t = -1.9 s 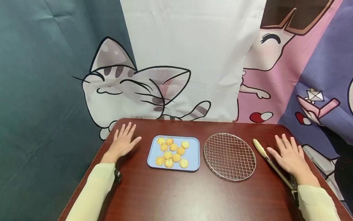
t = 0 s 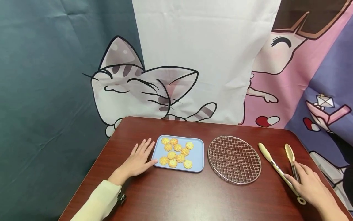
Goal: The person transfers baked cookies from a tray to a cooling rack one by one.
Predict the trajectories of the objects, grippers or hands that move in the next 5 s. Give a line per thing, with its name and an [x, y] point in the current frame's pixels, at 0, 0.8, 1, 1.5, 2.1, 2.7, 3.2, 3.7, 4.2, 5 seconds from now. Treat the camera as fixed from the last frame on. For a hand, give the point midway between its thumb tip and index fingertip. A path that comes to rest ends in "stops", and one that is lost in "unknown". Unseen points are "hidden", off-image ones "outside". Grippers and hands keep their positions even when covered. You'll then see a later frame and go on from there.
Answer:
metal tongs with cream tips: [285, 168] [285, 168] [285, 168] [285, 168] [287, 170] [286, 168] [287, 164] [277, 160] [264, 160] [250, 159]
right hand: [291, 168] [292, 169] [292, 170] [290, 176] [289, 180] [292, 174] [292, 168] [282, 163] [269, 163] [252, 162]

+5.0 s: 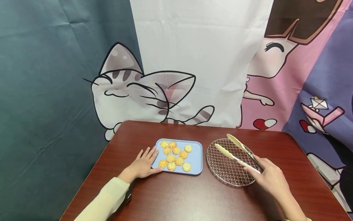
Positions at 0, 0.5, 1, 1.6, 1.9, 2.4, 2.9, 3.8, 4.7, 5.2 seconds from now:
metal tongs with cream tips: [245, 158] [234, 159] [225, 158] [219, 157] [217, 156] [213, 155] [212, 154] [211, 153] [211, 152] [220, 153]
small yellow swirl cookie: [188, 149] [188, 149] [188, 149] [188, 149] [188, 149] [188, 149] [188, 149] [188, 147] [189, 146] [198, 146]
right hand: [249, 163] [237, 162] [229, 161] [222, 159] [220, 158] [217, 156] [215, 155] [214, 154] [215, 153] [225, 155]

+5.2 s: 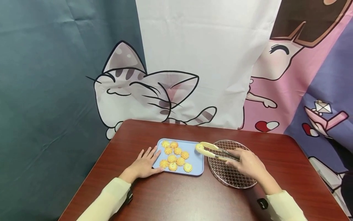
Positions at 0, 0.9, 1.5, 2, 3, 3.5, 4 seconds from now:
metal tongs with cream tips: [222, 155] [241, 157] [250, 158] [250, 158] [251, 158] [242, 158] [232, 161]
small yellow swirl cookie: [200, 147] [218, 146] [227, 146] [228, 147] stops
right hand: [227, 157] [246, 161] [255, 163] [256, 163] [256, 163] [248, 162] [238, 164]

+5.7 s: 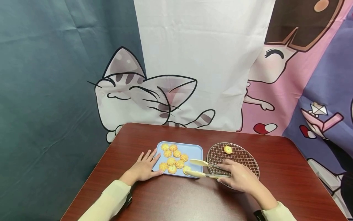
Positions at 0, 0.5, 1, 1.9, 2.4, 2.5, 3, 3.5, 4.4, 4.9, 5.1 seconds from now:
small yellow swirl cookie: [186, 170] [186, 170] [187, 169] [188, 167] [189, 170] [189, 170] [189, 170] [189, 170] [188, 168] [188, 167] [191, 164]

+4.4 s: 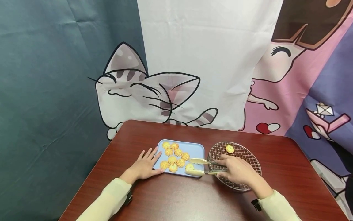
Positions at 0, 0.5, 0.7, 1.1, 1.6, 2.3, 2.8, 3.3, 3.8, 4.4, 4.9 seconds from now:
metal tongs with cream tips: [211, 168] [212, 168] [215, 166] [221, 166] [230, 165] [241, 164] [248, 164] [254, 163] [258, 163] stops
small yellow swirl cookie: [190, 168] [190, 167] [193, 164] [199, 163] [207, 160] [217, 158] [224, 156] [231, 155] [235, 155] [240, 154] [240, 154]
right hand: [216, 170] [217, 170] [221, 169] [229, 169] [236, 169] [247, 169] [255, 168] [262, 169] [265, 169] stops

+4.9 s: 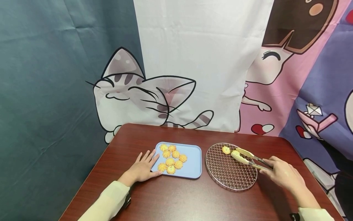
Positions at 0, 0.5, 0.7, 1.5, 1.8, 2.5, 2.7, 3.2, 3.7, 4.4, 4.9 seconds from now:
metal tongs with cream tips: [255, 161] [255, 161] [253, 160] [235, 161] [229, 161] [218, 163] [216, 163] [210, 164] [206, 164] [203, 163] [202, 163]
right hand: [262, 168] [261, 168] [259, 167] [241, 165] [235, 166] [224, 166] [221, 167] [216, 167] [211, 167] [208, 166] [207, 165]

